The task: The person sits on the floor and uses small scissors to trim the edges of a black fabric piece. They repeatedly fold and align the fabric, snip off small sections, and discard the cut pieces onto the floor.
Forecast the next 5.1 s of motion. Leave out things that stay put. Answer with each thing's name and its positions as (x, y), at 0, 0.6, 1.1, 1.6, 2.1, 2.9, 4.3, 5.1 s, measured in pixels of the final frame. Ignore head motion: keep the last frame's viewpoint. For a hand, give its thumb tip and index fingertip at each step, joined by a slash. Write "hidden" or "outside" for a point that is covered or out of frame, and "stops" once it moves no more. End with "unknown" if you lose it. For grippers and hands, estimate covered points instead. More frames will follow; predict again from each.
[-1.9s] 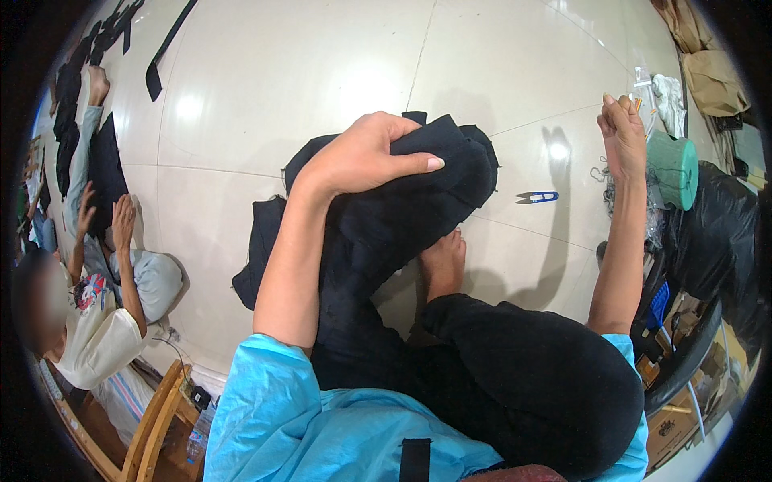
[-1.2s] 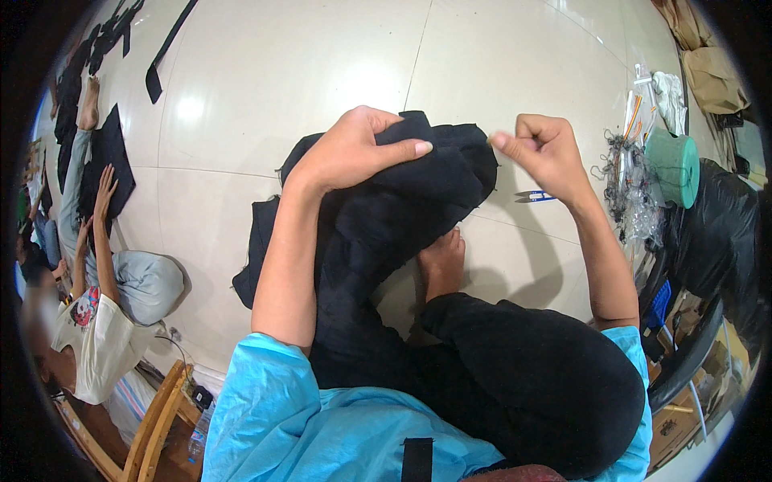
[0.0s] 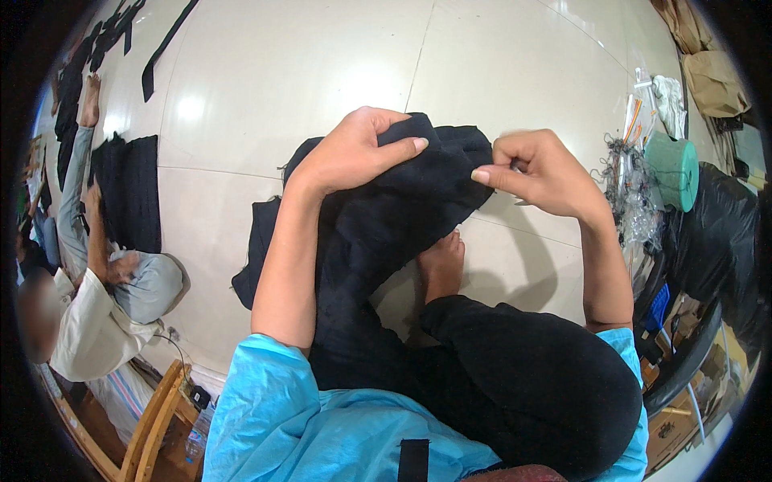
black fabric piece: (380, 207) (382, 212) (379, 218) (379, 219) (380, 208) (378, 208) (374, 210) (365, 208)
left hand: (427, 145)/(423, 146) (425, 179)/(404, 175) (447, 186)/(421, 179) (445, 180)/(421, 177) (427, 157)/(413, 155) (394, 162)/(378, 154) (383, 171)/(372, 162) (364, 159)/(359, 152)
right hand: (479, 172)/(514, 178) (471, 117)/(505, 142) (630, 99)/(638, 124) (694, 106)/(691, 115) (499, 171)/(507, 159) (468, 135)/(477, 128) (536, 147)/(563, 163) (630, 172)/(634, 183)

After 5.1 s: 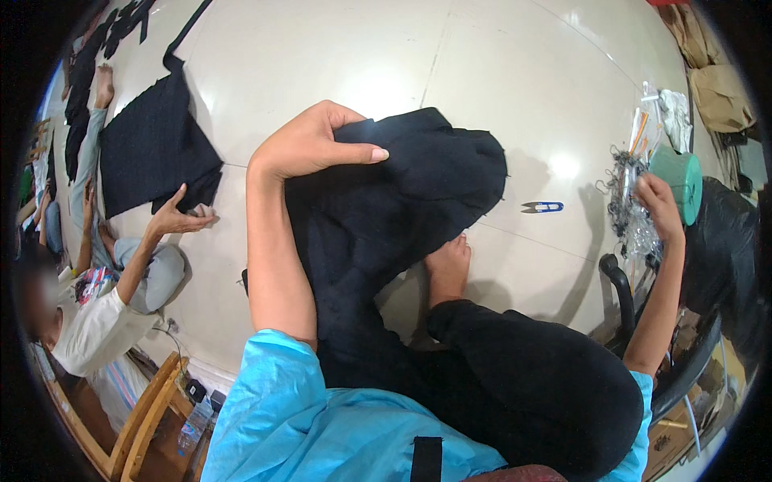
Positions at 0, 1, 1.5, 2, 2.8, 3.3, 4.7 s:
black fabric piece: (376, 207) (407, 197) (403, 208) (390, 211) stops
left hand: (379, 158)/(373, 152) (406, 134)/(394, 126) (436, 130)/(423, 137) (442, 101)/(435, 108) (425, 75)/(424, 89) (445, 90)/(447, 105) (454, 105)/(448, 112)
right hand: (637, 184)/(640, 194) (631, 156)/(632, 150) (626, 130)/(624, 125) (439, 144)/(450, 148) (433, 153)/(435, 152) (452, 106)/(450, 115) (456, 135)/(453, 137)

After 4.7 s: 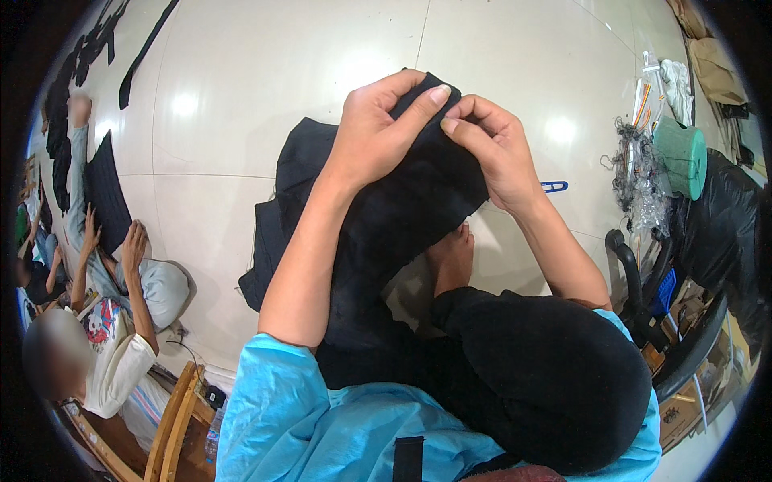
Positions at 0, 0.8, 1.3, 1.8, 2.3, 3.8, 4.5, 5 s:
left hand: (445, 92)/(438, 97) (445, 94)/(435, 96) (440, 86)/(441, 92) (443, 87)/(440, 92) (448, 91)/(444, 96) (449, 99)/(437, 99) (449, 108)/(438, 117) (449, 94)/(446, 100)
right hand: (449, 123)/(445, 124) (477, 95)/(468, 97) (447, 119)/(441, 119) (451, 116)/(447, 118) (457, 117)/(455, 121) (479, 101)/(472, 102) (490, 87)/(478, 85) (457, 109)/(454, 116)

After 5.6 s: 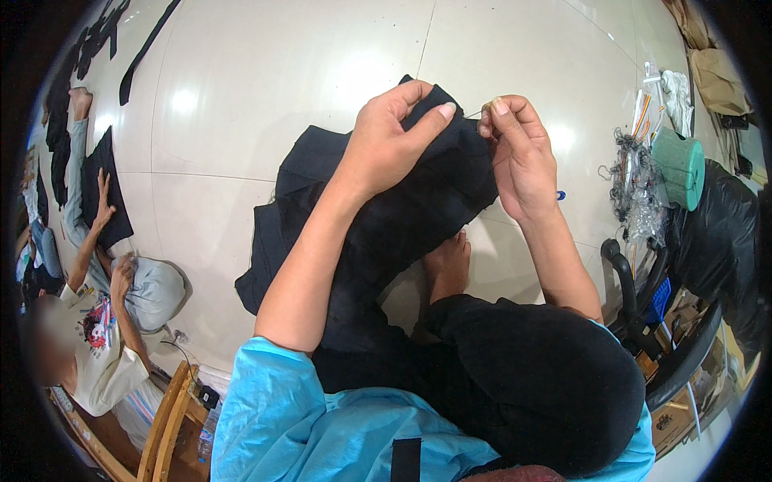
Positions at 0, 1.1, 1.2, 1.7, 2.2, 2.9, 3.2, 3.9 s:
left hand: (450, 110)/(445, 111) (462, 120)/(457, 123) (461, 118)/(456, 124) (453, 111)/(451, 116) (450, 106)/(447, 113) (454, 112)/(449, 119) (463, 124)/(459, 119) (451, 153)/(447, 112)
right hand: (498, 107)/(491, 111) (482, 102)/(478, 107) (482, 102)/(477, 107) (452, 132)/(454, 132) (463, 126)/(465, 131) (494, 112)/(483, 119) (506, 108)/(497, 124) (483, 132)/(483, 147)

